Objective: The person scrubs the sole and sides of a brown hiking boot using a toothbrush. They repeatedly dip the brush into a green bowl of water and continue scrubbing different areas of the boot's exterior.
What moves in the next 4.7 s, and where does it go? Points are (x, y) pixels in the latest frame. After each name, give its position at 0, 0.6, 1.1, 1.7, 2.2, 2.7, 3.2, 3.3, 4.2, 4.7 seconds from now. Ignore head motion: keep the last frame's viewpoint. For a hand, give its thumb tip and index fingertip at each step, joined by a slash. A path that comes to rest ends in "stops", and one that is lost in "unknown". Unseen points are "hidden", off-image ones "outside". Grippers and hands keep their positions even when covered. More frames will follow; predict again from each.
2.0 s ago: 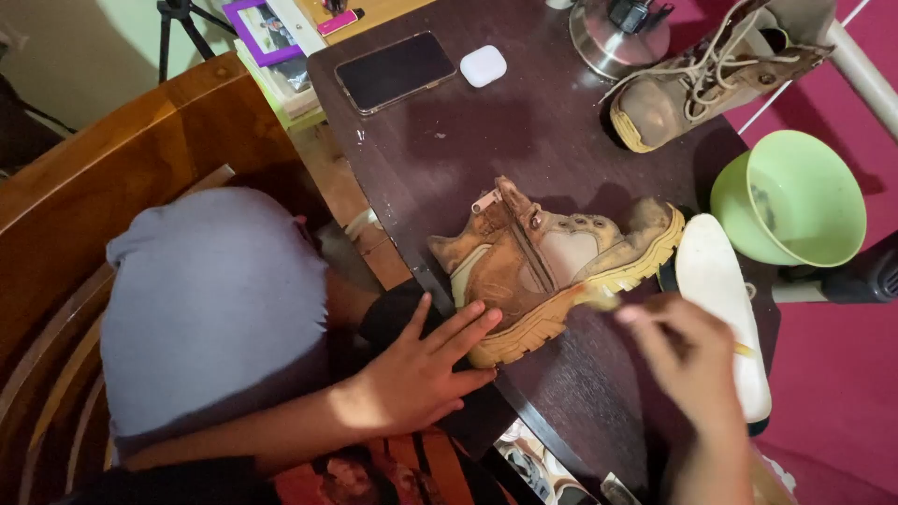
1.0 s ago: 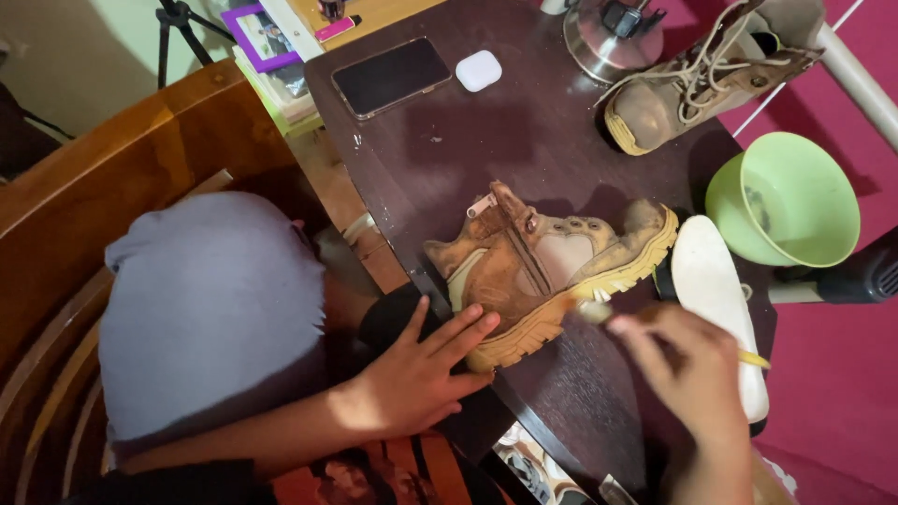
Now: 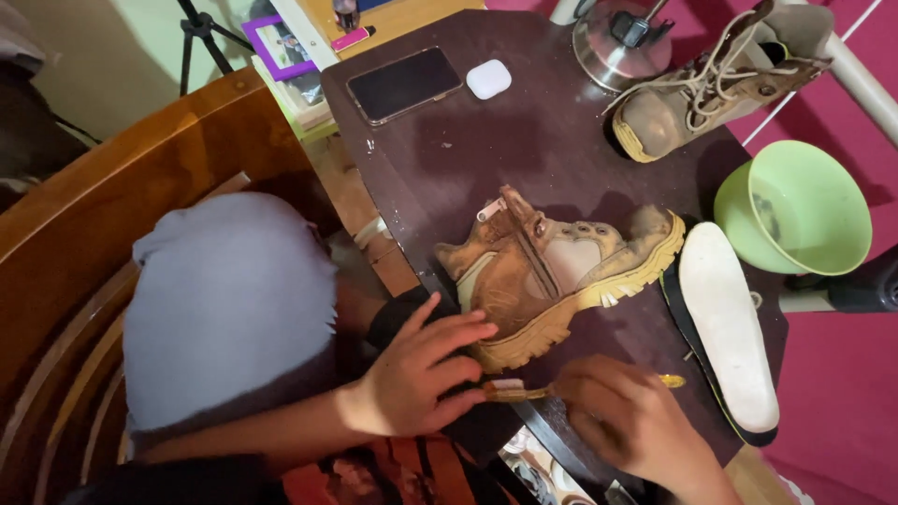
yellow toothbrush: (584, 387) (606, 348) (620, 333) (643, 350) (598, 358) (639, 335) (619, 355) (652, 335) (623, 358) (643, 357)
left hand: (485, 393)/(470, 382) (512, 382)/(509, 356) (470, 358)/(567, 283) (478, 372)/(572, 281) (475, 371)/(570, 280) (474, 368)/(565, 283) (473, 371)/(564, 285) (473, 371)/(565, 287) (475, 373)/(567, 289) (458, 369)/(566, 290)
right hand: (570, 398)/(556, 392) (615, 352)/(620, 355) (615, 334)/(652, 360) (627, 357)/(659, 352) (591, 358)/(614, 376) (633, 333)/(647, 339) (606, 360)/(616, 361) (641, 341)/(655, 343) (609, 362)/(613, 358) (610, 353)/(616, 354)

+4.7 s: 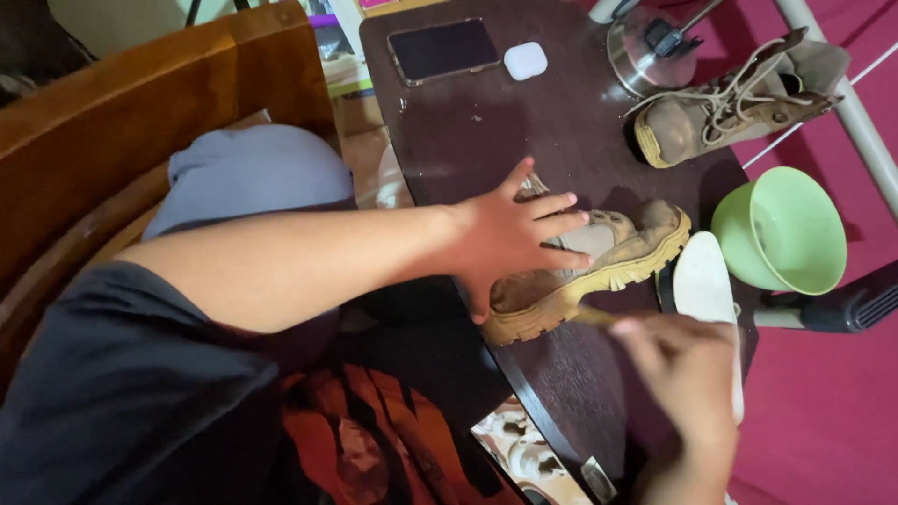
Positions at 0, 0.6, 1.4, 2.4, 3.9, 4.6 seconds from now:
yellow toothbrush: (648, 331) (595, 333) (652, 316) (651, 334) (650, 315) (653, 312)
left hand: (472, 326)/(586, 262) (474, 326)/(587, 263) (478, 328)/(592, 265) (477, 328)/(593, 263) (542, 367)/(601, 255) (530, 308)/(585, 238)
right hand: (620, 324)/(623, 327) (572, 338)/(578, 328) (642, 312)/(648, 312) (630, 330)/(652, 326) (636, 319)/(637, 313) (649, 313)/(662, 313)

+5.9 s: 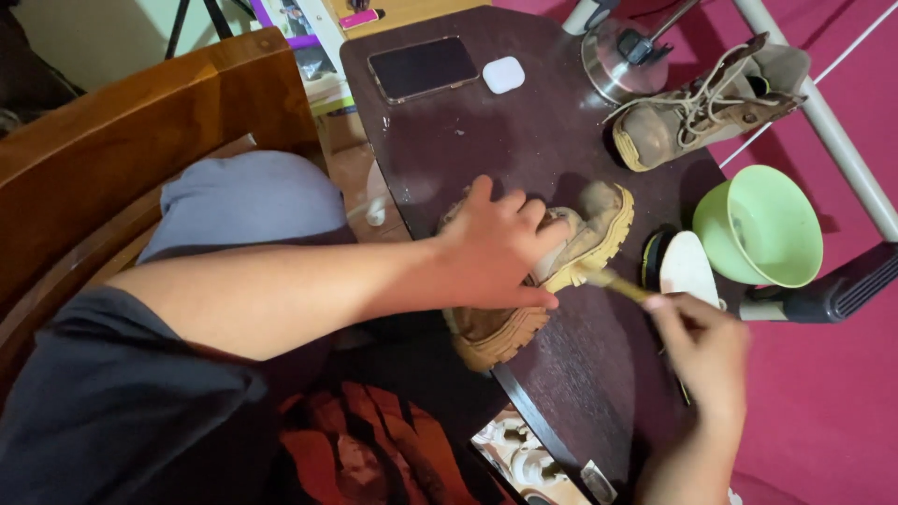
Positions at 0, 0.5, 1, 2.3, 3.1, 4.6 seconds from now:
brown zippered hiking boot without laces: (528, 267) (525, 271) (507, 269) (493, 253) stops
yellow toothbrush: (651, 300) (658, 295) (659, 280) (649, 289) (653, 285) (636, 299)
left hand: (554, 310)/(557, 227) (545, 322)/(557, 216) (515, 315)/(543, 226) (496, 299)/(537, 220) (497, 297)/(536, 217) (503, 298)/(546, 218)
right hand: (653, 301)/(651, 309) (669, 301)/(675, 333) (665, 282)/(677, 318) (647, 286)/(660, 316) (659, 287)/(654, 296) (634, 299)/(633, 312)

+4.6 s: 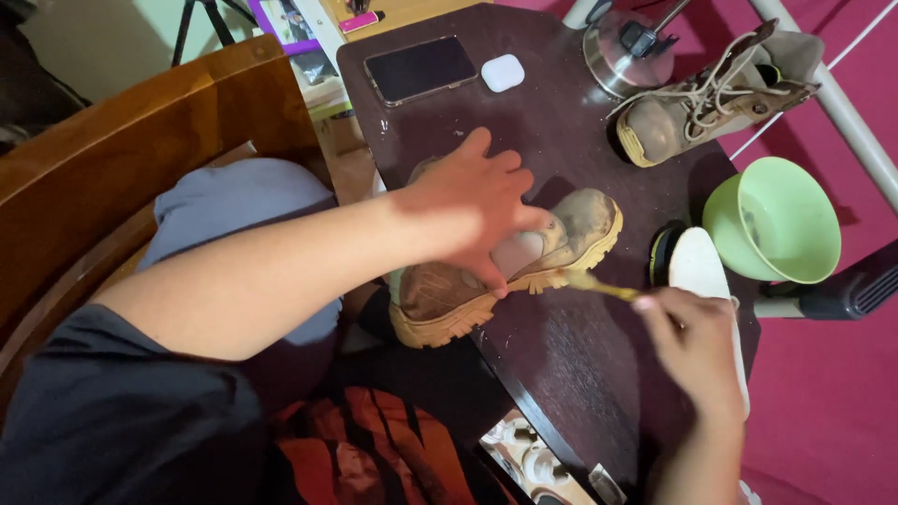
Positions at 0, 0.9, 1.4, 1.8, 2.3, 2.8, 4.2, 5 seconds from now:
brown zippered hiking boot without laces: (488, 255) (488, 245) (488, 231) (490, 219) (502, 211) (504, 217) (585, 250) (556, 205)
yellow toothbrush: (643, 299) (657, 292) (597, 291) (633, 287) (655, 297) (642, 289) (703, 320) (718, 279)
left hand: (504, 302)/(547, 218) (501, 286)/(537, 211) (498, 260)/(530, 204) (497, 304)/(534, 193) (497, 239)/(548, 207) (495, 302)/(534, 220) (587, 331)/(629, 292) (617, 291)/(626, 217)
right hand: (641, 299)/(640, 312) (669, 296)/(665, 315) (599, 300)/(616, 322) (633, 290)/(643, 312) (661, 298)/(674, 335) (636, 281)/(631, 306) (700, 327)/(674, 332) (700, 275)/(731, 286)

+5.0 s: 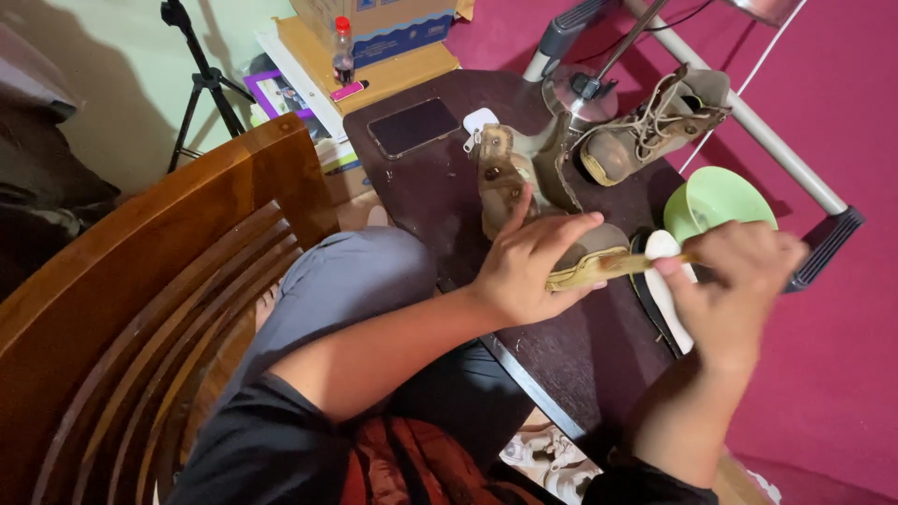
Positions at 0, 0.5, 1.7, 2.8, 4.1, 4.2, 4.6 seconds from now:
yellow toothbrush: (673, 260) (656, 279) (685, 279) (665, 283) (672, 255) (656, 268) (707, 275)
left hand: (601, 277)/(597, 219) (598, 287)/(601, 231) (592, 293)/(597, 233) (593, 294)/(593, 237) (586, 277)/(576, 215) stops
right hand: (659, 257)/(686, 264) (598, 302)/(642, 289) (639, 286)/(681, 279) (614, 294)/(659, 292) (640, 252)/(661, 271) (616, 273)/(648, 283) (660, 268)/(699, 289)

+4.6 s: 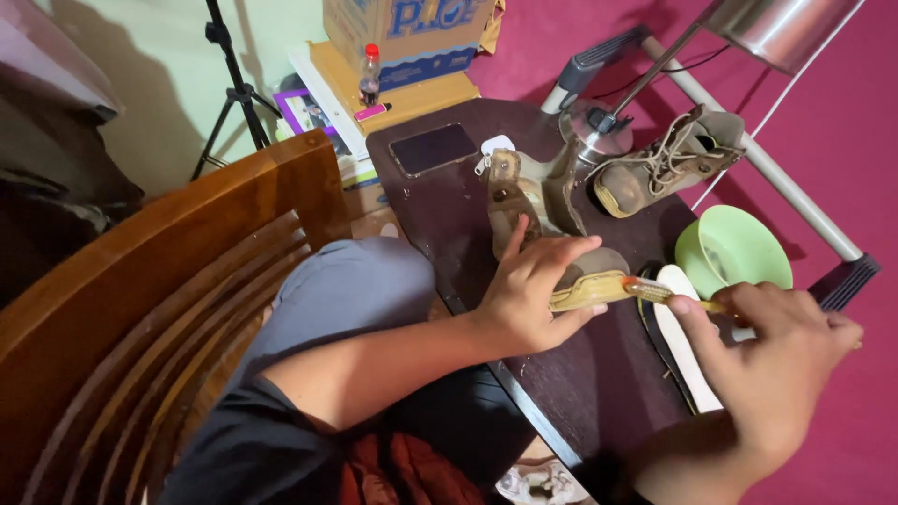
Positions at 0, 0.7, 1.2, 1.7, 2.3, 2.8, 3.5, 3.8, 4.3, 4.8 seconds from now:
yellow toothbrush: (718, 307) (652, 304) (705, 312) (700, 312) (653, 305) (720, 326) (659, 301) (666, 307) (732, 307) (722, 306)
left hand: (599, 307)/(592, 244) (591, 307)/(596, 250) (605, 318)/(604, 260) (601, 318)/(601, 257) (597, 315)/(599, 259) (598, 323)/(607, 269) (597, 315)/(595, 252) (597, 311)/(596, 254) (594, 308)/(593, 243) (596, 307)/(590, 242)
right hand: (671, 298)/(710, 321) (600, 308)/(645, 313) (653, 310)/(687, 319) (651, 311)/(682, 320) (606, 309)/(640, 319) (676, 321)/(709, 334) (619, 301)/(654, 319) (623, 307)/(659, 322) (695, 293)/(718, 311) (679, 299)/(708, 322)

